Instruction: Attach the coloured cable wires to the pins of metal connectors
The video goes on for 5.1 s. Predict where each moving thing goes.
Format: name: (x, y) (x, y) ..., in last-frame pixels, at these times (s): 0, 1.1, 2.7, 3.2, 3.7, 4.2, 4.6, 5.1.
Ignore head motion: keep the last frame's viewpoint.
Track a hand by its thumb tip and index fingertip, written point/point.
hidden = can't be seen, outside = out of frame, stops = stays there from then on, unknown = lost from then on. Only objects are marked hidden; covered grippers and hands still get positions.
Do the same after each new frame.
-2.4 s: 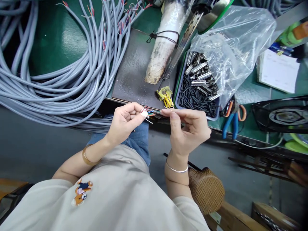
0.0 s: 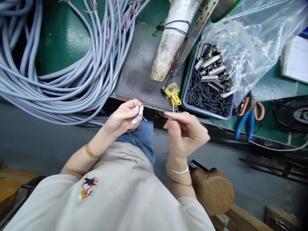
grey cable with coloured wires: (139, 111) (173, 136) (153, 112) (154, 109) (157, 108) (157, 103) (158, 100) (159, 99)
metal pin connector: hidden hidden hidden outside (184, 102) (166, 101) (167, 98) (166, 96)
thin silver solder wire: (173, 99) hidden hidden hidden (202, 86) hidden hidden hidden
left hand: (146, 111)/(137, 112) (166, 137)/(164, 145) (160, 112)/(151, 116) (159, 111)/(152, 114) (163, 109)/(157, 113) (162, 105)/(158, 108) (162, 100)/(161, 105) (163, 99)/(162, 104)
right hand: (168, 119)/(163, 114) (210, 112)/(211, 118) (255, 72)/(258, 79) outside (185, 110)/(186, 112) (172, 108)/(174, 112) (171, 105)/(176, 110) (170, 104)/(175, 108)

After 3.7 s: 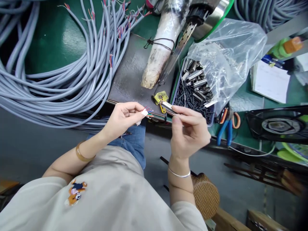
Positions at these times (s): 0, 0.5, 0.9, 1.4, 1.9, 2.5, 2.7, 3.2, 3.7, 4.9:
grey cable with coloured wires: (146, 113) (146, 108) (148, 106) (148, 104) (149, 102) (150, 101) (149, 101) (149, 100) stops
metal pin connector: (169, 108) (155, 107) (155, 104) (155, 102) (157, 100) (157, 99) (157, 100) (156, 98) stops
left hand: (151, 114)/(146, 117) (150, 110)/(147, 113) (151, 106)/(150, 110) (152, 105)/(150, 109) (153, 102)/(151, 106) (153, 101)/(150, 106) (153, 102)/(149, 106) (154, 101)/(149, 105) stops
right hand: (170, 116)/(171, 117) (160, 114)/(162, 118) (159, 111)/(163, 115) (158, 110)/(163, 114) (159, 107)/(163, 111) (160, 106)/(163, 111) (160, 107)/(163, 111) (159, 105)/(162, 109) (159, 106)/(160, 110) (158, 103)/(159, 107)

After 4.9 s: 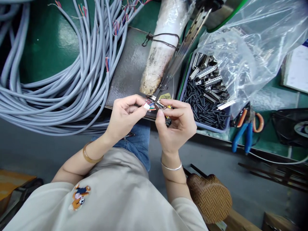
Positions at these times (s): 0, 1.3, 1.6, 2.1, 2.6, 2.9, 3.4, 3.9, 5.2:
grey cable with coloured wires: (147, 107) (147, 106) (147, 106) (146, 110) (146, 115) (146, 113) (148, 106) (146, 108) (146, 109)
metal pin connector: (156, 103) (156, 104) (155, 103) (153, 106) (152, 111) (153, 108) (156, 102) (155, 106) (155, 106)
left hand: (154, 107)/(149, 112) (152, 107)/(150, 112) (153, 106)/(148, 112) (151, 111)/(148, 114) (152, 118)/(147, 120) (152, 115)/(150, 116) (154, 108)/(149, 111) (153, 111)/(147, 111) (151, 110)/(148, 114)
right hand: (159, 111)/(160, 115) (157, 110)/(158, 116) (157, 109)/(157, 113) (158, 115)/(157, 118) (168, 121)/(171, 120) (157, 119)/(157, 121) (158, 114)/(158, 116) (158, 115)/(158, 117) (157, 115)/(157, 120)

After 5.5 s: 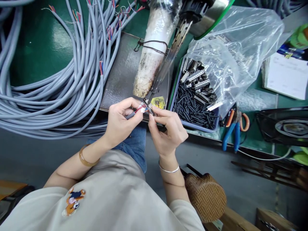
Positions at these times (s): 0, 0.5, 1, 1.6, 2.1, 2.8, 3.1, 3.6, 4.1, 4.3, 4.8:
grey cable with coloured wires: (140, 109) (140, 108) (139, 109) (140, 125) (139, 128) (136, 123) (132, 119) (134, 121) (137, 118) (137, 116) (138, 110)
metal pin connector: (149, 107) (151, 108) (149, 109) (145, 122) (143, 121) (144, 130) (141, 127) (142, 117) (143, 114) (143, 111) (144, 107)
thin silver solder wire: hidden hidden hidden hidden hidden hidden (168, 106) (161, 98) (157, 100) (157, 98) (157, 95)
left hand: (144, 110)/(142, 115) (146, 108)/(145, 113) (144, 110)/(142, 115) (146, 131)/(144, 119) (146, 135)/(144, 127) (141, 124)/(138, 122) (139, 120)/(132, 118) (138, 122)/(134, 121) (141, 121)/(136, 121) (141, 119)/(136, 118) (143, 113)/(138, 113)
right hand: (150, 116)/(150, 121) (149, 114)/(151, 119) (148, 116)/(149, 123) (148, 123)/(150, 129) (148, 129)/(147, 130) (161, 129)/(163, 126) (162, 129)/(167, 128) (147, 126)/(147, 126) (150, 122)/(150, 123) (150, 121)/(151, 124) (151, 117)/(152, 121)

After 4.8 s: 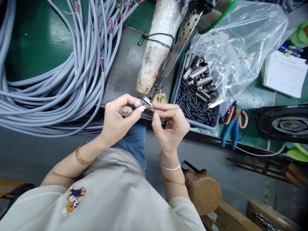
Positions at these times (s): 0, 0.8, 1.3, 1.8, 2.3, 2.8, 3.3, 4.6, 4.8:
thin silver solder wire: (160, 92) (160, 90) (161, 90) hidden hidden hidden (179, 98) (181, 107) (164, 91)
left hand: (146, 110)/(140, 110) (147, 106)/(139, 106) (148, 106)/(141, 107) (150, 104)/(142, 105) (146, 107)/(142, 108) (145, 105)/(144, 108) (146, 110)/(141, 112) (147, 115)/(139, 113) (147, 113)/(141, 112)
right hand: (154, 114)/(155, 118) (154, 112)/(156, 117) (154, 112)/(154, 117) (155, 110)/(155, 113) (154, 110)/(157, 114) (154, 107)/(155, 112) (187, 123)/(199, 117) (188, 124)/(203, 118) (154, 119)/(155, 119)

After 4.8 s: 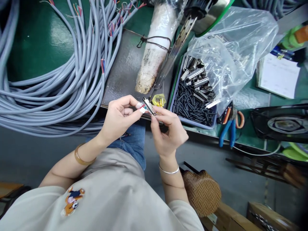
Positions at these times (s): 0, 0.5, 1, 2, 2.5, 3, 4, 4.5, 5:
grey cable with coloured wires: (141, 109) (143, 105) (143, 103) (140, 107) (142, 103) (142, 103) (143, 107) (139, 122) (139, 111)
metal pin connector: (149, 107) (150, 102) (152, 101) (148, 103) (148, 102) (148, 101) (150, 105) (149, 127) (146, 110)
left hand: (146, 112)/(140, 111) (147, 106)/(144, 108) (146, 106)/(144, 107) (142, 108)/(142, 108) (147, 106)/(140, 106) (148, 105)/(140, 106) (150, 112)/(140, 109) (149, 131)/(137, 123) (146, 115)/(136, 110)
right hand: (153, 118)/(154, 118) (154, 112)/(155, 114) (152, 110)/(153, 114) (151, 112)/(152, 116) (152, 111)/(153, 114) (152, 110)/(153, 113) (155, 117)/(157, 119) (153, 134)/(153, 138) unknown

